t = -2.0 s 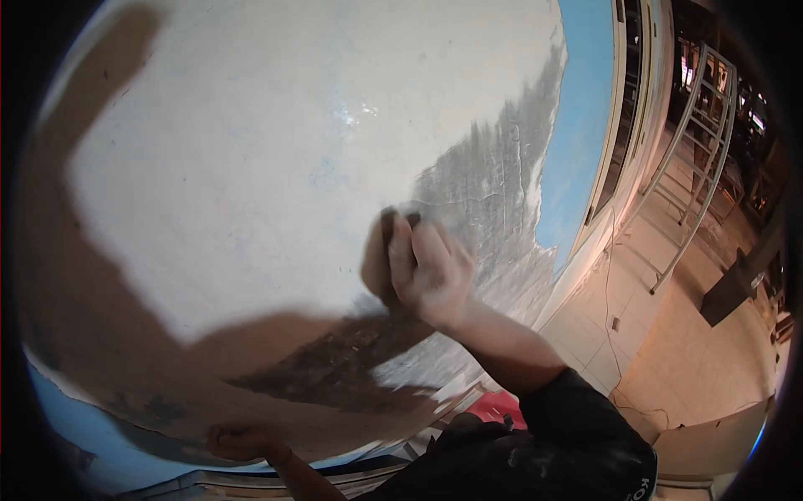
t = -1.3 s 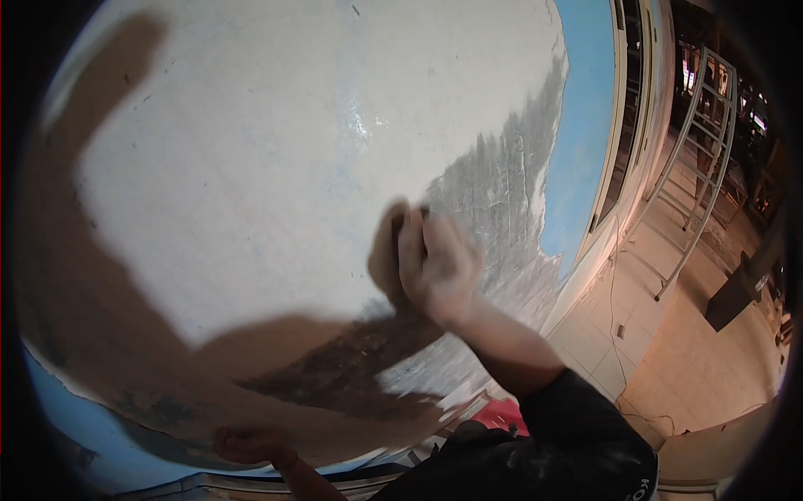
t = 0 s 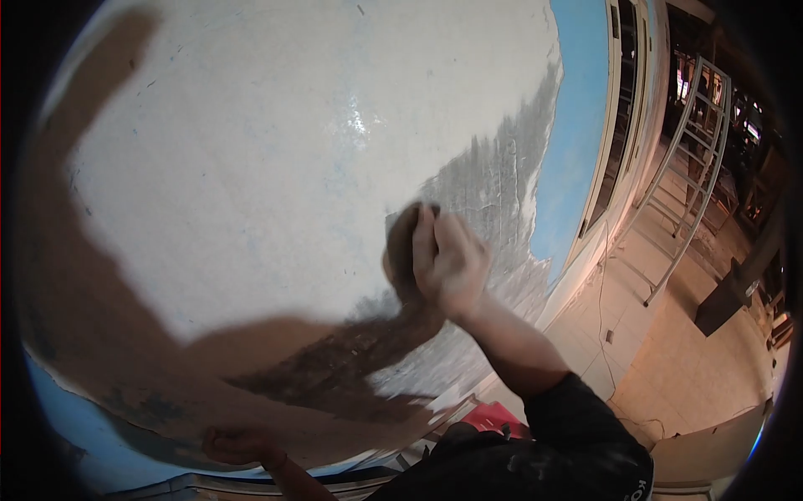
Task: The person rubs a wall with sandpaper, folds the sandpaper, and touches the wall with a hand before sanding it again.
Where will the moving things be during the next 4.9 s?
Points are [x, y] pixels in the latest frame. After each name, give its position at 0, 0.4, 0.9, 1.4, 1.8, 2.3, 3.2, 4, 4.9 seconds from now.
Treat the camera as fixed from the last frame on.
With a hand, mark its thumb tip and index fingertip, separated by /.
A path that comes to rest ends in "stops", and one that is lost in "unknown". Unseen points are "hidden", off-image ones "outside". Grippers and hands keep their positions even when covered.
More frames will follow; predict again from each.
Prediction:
folded brown sandpaper: [427, 213] [429, 193] [418, 135] [426, 164] [424, 183] [430, 172] [419, 182] [445, 152] [438, 157]
right hand: [425, 212]/[432, 233] [429, 186]/[438, 214] [432, 113]/[443, 152] [436, 157]/[437, 179] [434, 165]/[439, 193] [443, 155]/[447, 187] [434, 162]/[433, 194] [461, 135]/[461, 165] [453, 141]/[454, 171]

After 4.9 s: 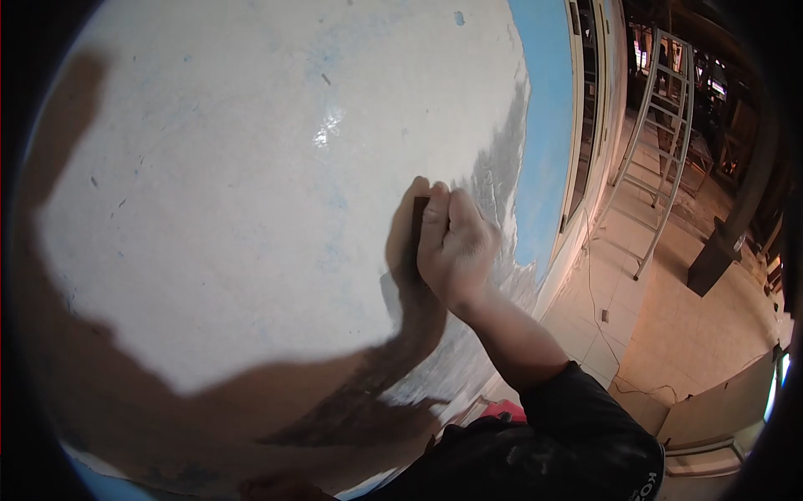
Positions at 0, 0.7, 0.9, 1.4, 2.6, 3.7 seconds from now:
folded brown sandpaper: [420, 210] [417, 244] [398, 213] [406, 221] [388, 204] [413, 310]
left hand: [248, 479]/[241, 479] [248, 480]/[241, 480] [248, 480]/[241, 481] [256, 485]/[249, 481] [257, 487]/[252, 478] [276, 480]/[269, 474]
right hand: [432, 193]/[437, 222] [414, 235]/[423, 257] [411, 192]/[417, 218] [416, 202]/[425, 233] [402, 190]/[415, 225] [410, 309]/[420, 323]

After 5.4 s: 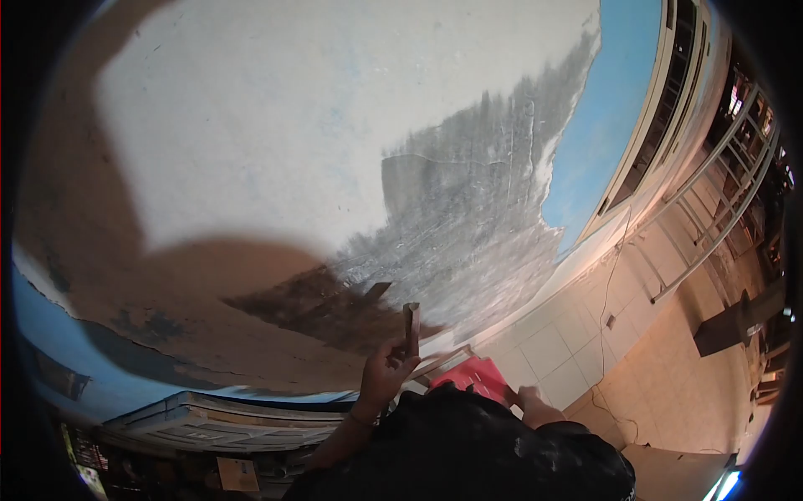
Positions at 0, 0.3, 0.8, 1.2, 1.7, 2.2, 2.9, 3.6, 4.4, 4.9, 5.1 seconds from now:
folded brown sandpaper: [412, 328] [412, 335] [437, 332] [443, 342] [440, 334] [439, 323] [435, 331] [463, 342] [410, 291] [380, 239] [380, 234]
left hand: [418, 358]/[407, 342] [421, 362]/[407, 346] [433, 352]/[425, 344] [434, 352]/[435, 348] [419, 338]/[416, 332] [431, 347]/[424, 335] [428, 322]/[423, 316] [461, 329]/[458, 326] [401, 273]/[397, 265] [390, 277]/[391, 242] [398, 278]/[389, 238]
right hand: [512, 388]/[517, 391] [491, 351]/[491, 355] [438, 345]/[443, 336] [446, 353]/[454, 340] [447, 338]/[444, 328] [441, 328]/[445, 321] [440, 335]/[439, 323] [464, 344]/[469, 334] [424, 290]/[423, 290] [397, 247]/[397, 252] [399, 244]/[404, 248]

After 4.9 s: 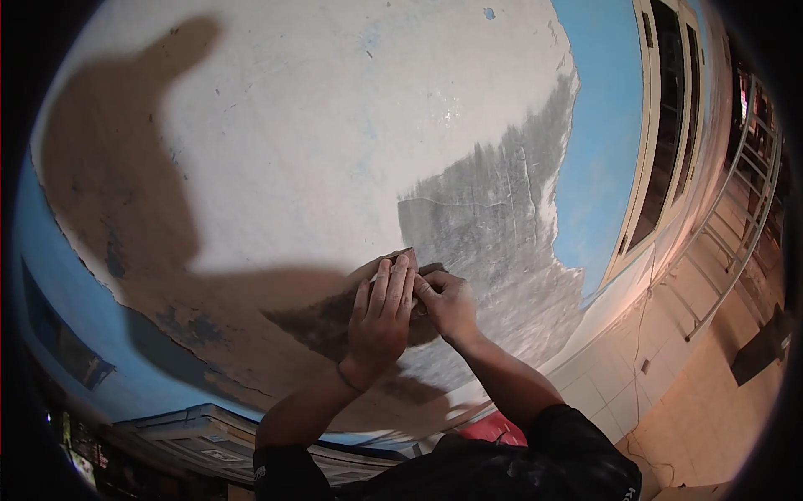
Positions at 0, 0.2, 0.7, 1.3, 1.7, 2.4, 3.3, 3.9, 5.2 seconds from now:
folded brown sandpaper: [400, 271] [401, 267] [404, 269] [384, 214] [385, 225] hidden [385, 215] [388, 233] [387, 207]
left hand: [407, 302]/[408, 271] [416, 306]/[407, 269] [432, 303]/[406, 268] [438, 253]/[388, 213] [443, 270]/[392, 224] unknown
right hand: [415, 278]/[416, 285] [417, 276]/[422, 281] [517, 367]/[515, 377] [563, 429]/[562, 435] [569, 432]/[567, 438] [566, 451]/[561, 457] [562, 448]/[558, 455] [564, 451]/[559, 457] [561, 455]/[557, 459]

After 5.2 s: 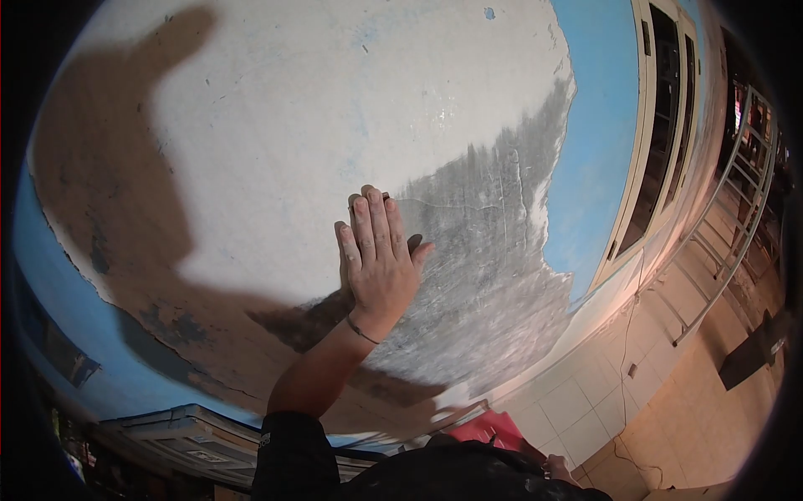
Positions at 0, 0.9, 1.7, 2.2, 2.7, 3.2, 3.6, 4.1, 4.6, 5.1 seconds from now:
folded brown sandpaper: [376, 207] [373, 229] [379, 231] [379, 234] [375, 226] [354, 189] [302, 146] [253, 108] [285, 130] [342, 191]
left hand: [429, 243]/[384, 202] [409, 248]/[380, 223] [406, 247]/[388, 222] [414, 254]/[385, 228] [419, 258]/[386, 224] [413, 230]/[365, 190] [376, 194]/[314, 144] [354, 142]/[266, 96] [380, 172]/[294, 121] [416, 232]/[354, 184]
right hand: [549, 458]/[545, 462] [540, 446]/[540, 453] [543, 446]/[545, 448] [553, 421]/[557, 422] [539, 419]/[540, 429] [560, 440]/[561, 440] [549, 424]/[550, 423] [539, 408]/[542, 407] [538, 404]/[542, 403] [544, 413]/[549, 411]

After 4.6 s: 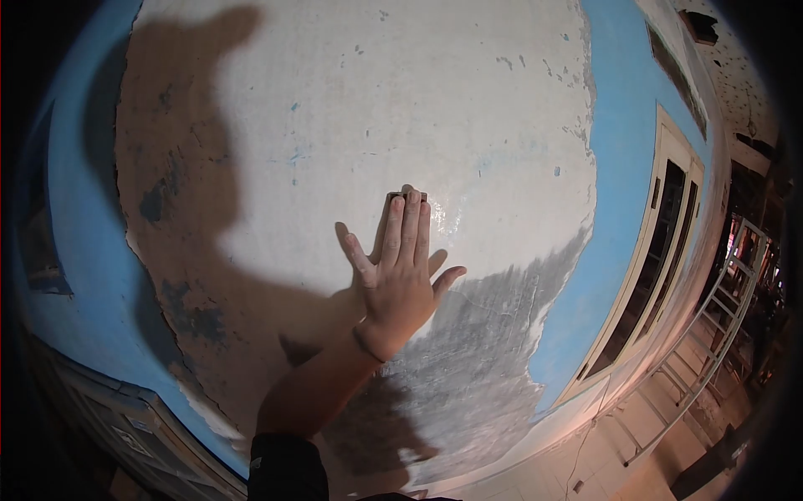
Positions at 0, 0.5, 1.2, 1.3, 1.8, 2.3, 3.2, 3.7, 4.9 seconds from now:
folded brown sandpaper: [406, 207] [418, 269] [424, 317] [428, 305] stops
left hand: [461, 267]/[421, 205] [461, 318]/[432, 268] [460, 351]/[437, 310] [463, 346]/[439, 303] unknown
right hand: [490, 495]/[493, 495] outside outside outside outside outside outside outside outside

